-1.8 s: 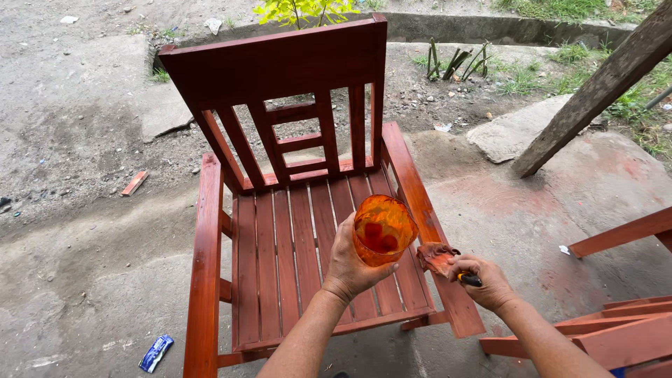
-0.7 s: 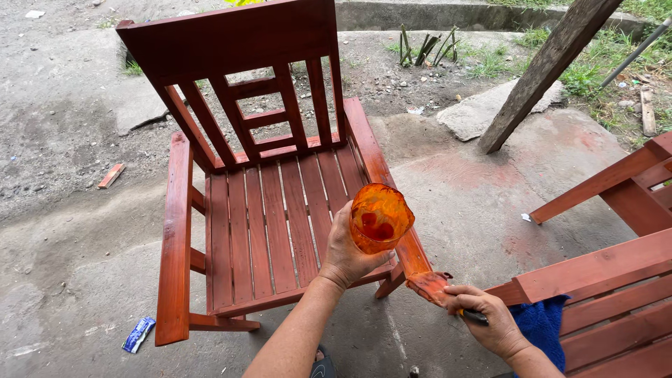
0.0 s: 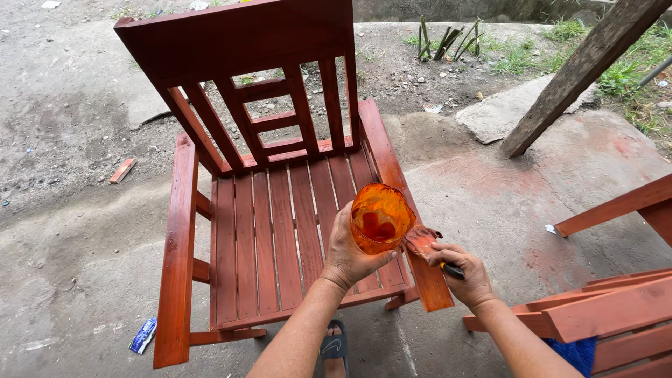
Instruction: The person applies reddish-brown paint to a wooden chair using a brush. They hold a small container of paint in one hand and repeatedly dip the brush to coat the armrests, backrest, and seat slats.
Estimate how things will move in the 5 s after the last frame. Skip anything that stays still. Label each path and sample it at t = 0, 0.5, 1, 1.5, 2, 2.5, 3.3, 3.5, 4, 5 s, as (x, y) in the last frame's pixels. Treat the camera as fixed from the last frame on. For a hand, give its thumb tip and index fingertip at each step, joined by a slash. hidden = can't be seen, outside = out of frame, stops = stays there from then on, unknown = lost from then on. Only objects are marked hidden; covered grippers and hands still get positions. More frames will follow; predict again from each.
orange plastic paint container: (381, 219) (346, 170) (323, 155) (325, 157) (325, 155) (332, 140) (326, 109) (316, 110) (283, 120) (139, 138)
paintbrush with black and yellow handle: (434, 251) (408, 186) (394, 144) (387, 130) (400, 125) (405, 74) outside (392, 31) (352, 41) (152, 76)
left hand: (397, 255)/(365, 200) (361, 199)/(334, 153) (337, 179)/(309, 140) (335, 181)/(313, 143) (336, 179)/(313, 138) (342, 166)/(320, 123) (340, 138)/(309, 90) (331, 136)/(300, 94) (307, 140)/(263, 106) (172, 151)/(113, 132)
right hand: (443, 266)/(433, 262) (418, 199)/(409, 194) (402, 155)/(395, 150) (390, 138)/(383, 135) (397, 123)/(402, 117) (405, 74)/(411, 65) outside (400, 36)/(406, 29) (344, 55)/(344, 49) (154, 101)/(145, 94)

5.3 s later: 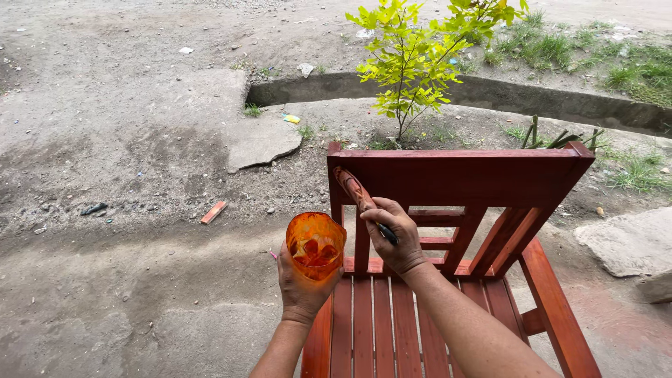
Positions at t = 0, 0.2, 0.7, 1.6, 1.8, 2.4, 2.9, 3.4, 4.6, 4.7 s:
orange plastic paint container: (315, 246) (348, 241) (431, 235) (418, 239) (390, 234) (310, 236) (299, 244) (385, 234) (419, 239) (415, 240)
paintbrush with black and yellow handle: (363, 202) (418, 206) (533, 207) (567, 220) (526, 218) (387, 221) (347, 221) (478, 222) (502, 240) (505, 240)
left hand: (343, 268)/(296, 237) (374, 265)/(329, 230) (456, 260)/(412, 219) (443, 266)/(399, 222) (414, 260)/(372, 219) (335, 261)/(288, 226) (327, 266)/(276, 234) (411, 256)/(370, 222) (442, 266)/(400, 223) (437, 267)/(397, 224)
right hand: (366, 217)/(365, 212) (418, 220)/(416, 214) (536, 221)/(537, 214) (560, 230)/(562, 226) (514, 222)/(518, 220) (375, 231)/(379, 224) (345, 233)/(344, 228) (475, 227)/(475, 222) (504, 243)/(504, 240) (509, 244)/(510, 240)

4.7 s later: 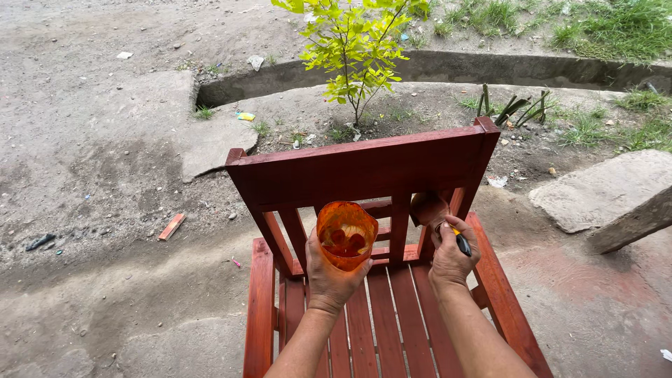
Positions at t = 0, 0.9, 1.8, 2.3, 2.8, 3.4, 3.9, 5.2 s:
orange plastic paint container: (345, 235) (380, 231) (389, 262) (392, 261) (395, 259) (405, 224) (392, 209) (283, 221)
paintbrush with black and yellow handle: (441, 220) (468, 229) (456, 294) (471, 248) (453, 258) (478, 223) (480, 212) (361, 197)
left hand: (371, 260)/(324, 221) (399, 261)/(357, 211) (408, 289)/(375, 247) (411, 286)/(377, 244) (414, 282)/(380, 243) (428, 252)/(386, 204) (415, 237)/(373, 190) (311, 240)/(256, 210)
right hand: (445, 224)/(445, 219) (488, 250)/(491, 246) (465, 296)/(468, 293) (469, 251)/(474, 248) (449, 259)/(451, 256) (473, 224)/(475, 220) (469, 215)/(471, 210) (350, 210)/(351, 205)

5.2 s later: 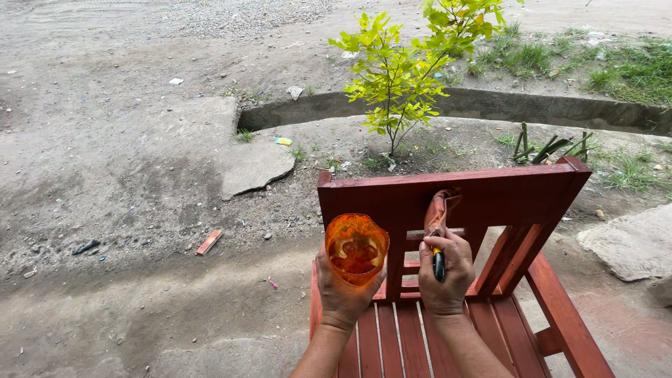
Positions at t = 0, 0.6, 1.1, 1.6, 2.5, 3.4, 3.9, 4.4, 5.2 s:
orange plastic paint container: (356, 250) (295, 263) (389, 242) (441, 236) (437, 236) (314, 258) (279, 263) (289, 246) (354, 229)
paintbrush with black and yellow handle: (437, 232) (357, 240) (498, 239) (595, 240) (566, 254) (411, 246) (336, 267) (354, 192) (467, 165)
left hand: (382, 271)/(331, 237) (328, 279)/(271, 257) (416, 266)/(366, 228) (467, 263)/(419, 220) (465, 262)/(416, 219) (344, 279)/(292, 250) (311, 281)/(252, 259) (322, 264)/(265, 239) (384, 251)/(328, 218)
right hand: (424, 244)/(427, 239) (357, 253)/(356, 253) (494, 247)/(495, 243) (593, 245)/(597, 242) (558, 268)/(565, 266) (399, 250)/(408, 247) (344, 281)/(339, 276) (363, 204)/(358, 201) (475, 160)/(482, 154)

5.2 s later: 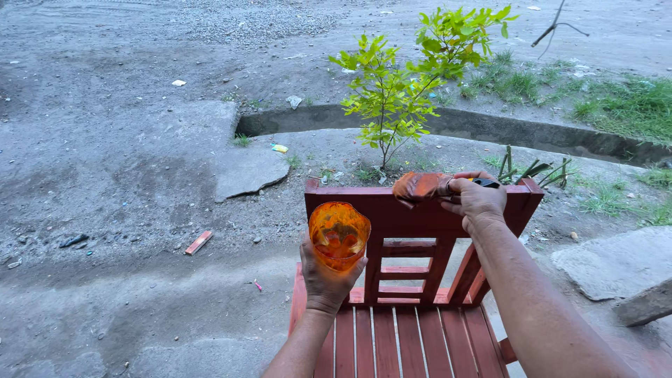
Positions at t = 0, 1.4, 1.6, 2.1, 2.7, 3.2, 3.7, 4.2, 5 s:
orange plastic paint container: (338, 237) (431, 231) (429, 233) (435, 259) (434, 276) (455, 299) (495, 344) outside outside
paintbrush with black and yellow handle: (444, 186) (586, 205) (579, 225) (526, 297) (532, 287) (574, 297) (516, 371) outside outside
left hand: (365, 260)/(315, 226) (452, 258)/(407, 216) (452, 259)/(408, 217) (459, 284)/(420, 243) (457, 303)/(418, 260) (467, 334)/(440, 276) outside/(481, 313) outside/(513, 374) outside/(492, 355)
right hand: (452, 181)/(458, 176) (594, 202)/(604, 202) (597, 236)/(611, 235) (536, 307)/(546, 308) (542, 290)/(550, 289) (583, 310)/(593, 304) outside/(515, 376) outside outside

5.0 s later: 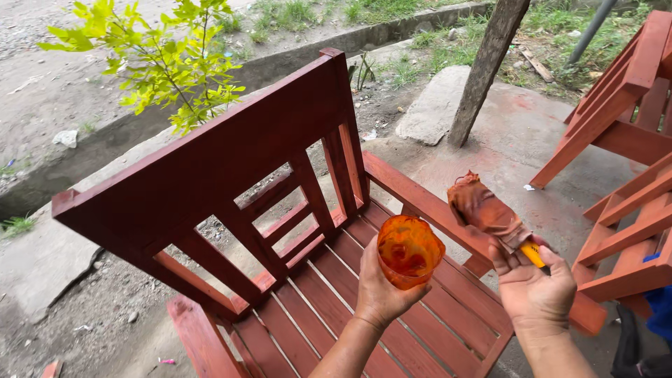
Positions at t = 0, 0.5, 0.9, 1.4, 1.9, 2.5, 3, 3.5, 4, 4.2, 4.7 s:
orange plastic paint container: (408, 252) (354, 221) (346, 227) (380, 238) (435, 275) (479, 304) (459, 288) (392, 239) (369, 237) stops
paintbrush with black and yellow handle: (500, 223) (404, 234) (380, 206) (442, 253) (531, 322) outside (622, 340) (457, 228) (406, 158) (399, 170) (416, 187)
left hand: (429, 285)/(386, 229) (369, 247)/(335, 206) (359, 252)/(325, 212) (392, 267)/(361, 221) (451, 311)/(414, 251) (494, 343)/(457, 277) (472, 327)/(439, 261) (404, 270)/(376, 220) (380, 262)/(349, 218) (374, 268)/(349, 222) (378, 267)/(352, 221)
right hand: (543, 251)/(536, 241) (404, 249)/(404, 243) (375, 218)/(376, 212) (437, 272)/(438, 262) (525, 342)/(529, 333) outside (616, 349)/(622, 343) (459, 226)/(458, 223) (412, 160)/(412, 158) (397, 166)/(398, 165) (427, 187)/(427, 185)

